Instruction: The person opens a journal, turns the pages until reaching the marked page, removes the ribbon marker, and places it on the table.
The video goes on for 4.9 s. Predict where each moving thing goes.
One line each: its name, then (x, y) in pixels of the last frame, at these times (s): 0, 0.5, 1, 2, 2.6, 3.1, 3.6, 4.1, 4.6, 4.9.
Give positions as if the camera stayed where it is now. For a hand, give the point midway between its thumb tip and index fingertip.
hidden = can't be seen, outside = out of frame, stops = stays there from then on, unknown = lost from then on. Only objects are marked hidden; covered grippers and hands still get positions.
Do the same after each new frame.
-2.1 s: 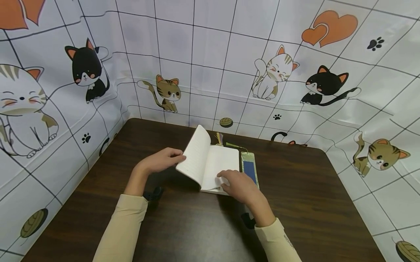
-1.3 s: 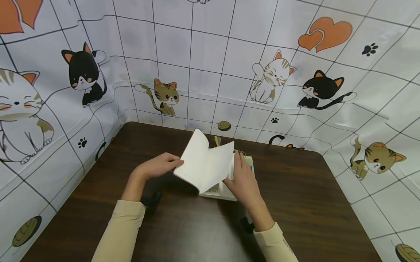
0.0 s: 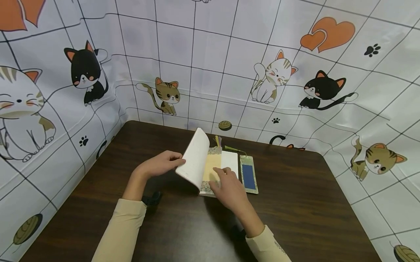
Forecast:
pale yellow bookmark with tassel: (212, 170) (212, 170) (211, 170) (231, 159) (261, 163) (265, 169) (264, 171) stops
right hand: (209, 176) (218, 175) (215, 179) (238, 168) (268, 170) (272, 176) (274, 177) (273, 170) (249, 165) (229, 175)

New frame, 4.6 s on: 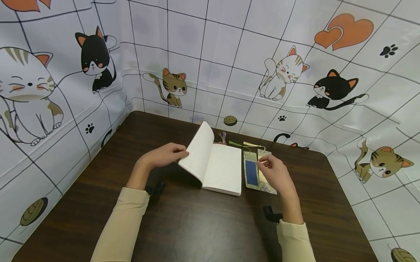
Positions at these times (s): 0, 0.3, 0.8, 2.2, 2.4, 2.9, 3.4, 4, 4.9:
right hand: (254, 162) (233, 171) (220, 180) (236, 158) (222, 161) (203, 171) (199, 175) (207, 176) (213, 182)

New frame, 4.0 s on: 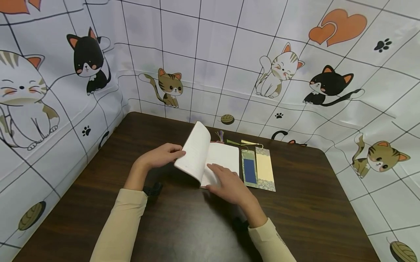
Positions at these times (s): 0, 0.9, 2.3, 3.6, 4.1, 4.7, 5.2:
right hand: (204, 175) (211, 181) (205, 168) (206, 178) (214, 180) (216, 180) (220, 172)

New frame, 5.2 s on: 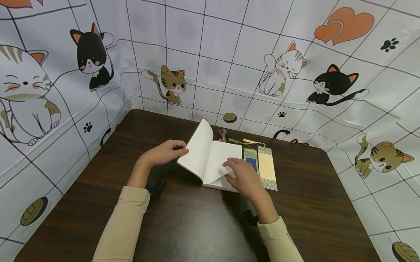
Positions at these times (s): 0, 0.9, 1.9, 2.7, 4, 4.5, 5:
right hand: (222, 171) (203, 170) (213, 180) (218, 182) (202, 170) (198, 174) (215, 166)

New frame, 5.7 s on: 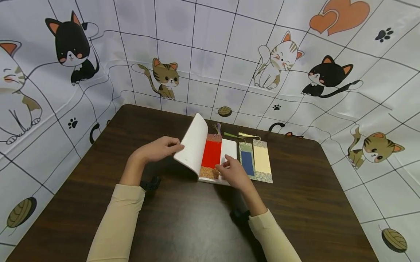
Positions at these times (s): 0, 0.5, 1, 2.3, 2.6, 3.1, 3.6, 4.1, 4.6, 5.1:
red bookmark with tassel: (211, 156) (210, 156) (222, 146) (280, 158) (279, 160) (280, 164) stops
right hand: (217, 160) (213, 161) (228, 153) (287, 164) (287, 166) (292, 169) (281, 162) (259, 156) (214, 168) (213, 171)

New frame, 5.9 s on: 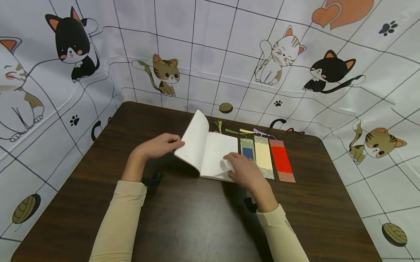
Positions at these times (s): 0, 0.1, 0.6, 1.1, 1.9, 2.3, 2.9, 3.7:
right hand: (224, 165) (225, 160) (213, 156) (199, 167) (203, 168) (216, 169) (217, 169) (226, 158)

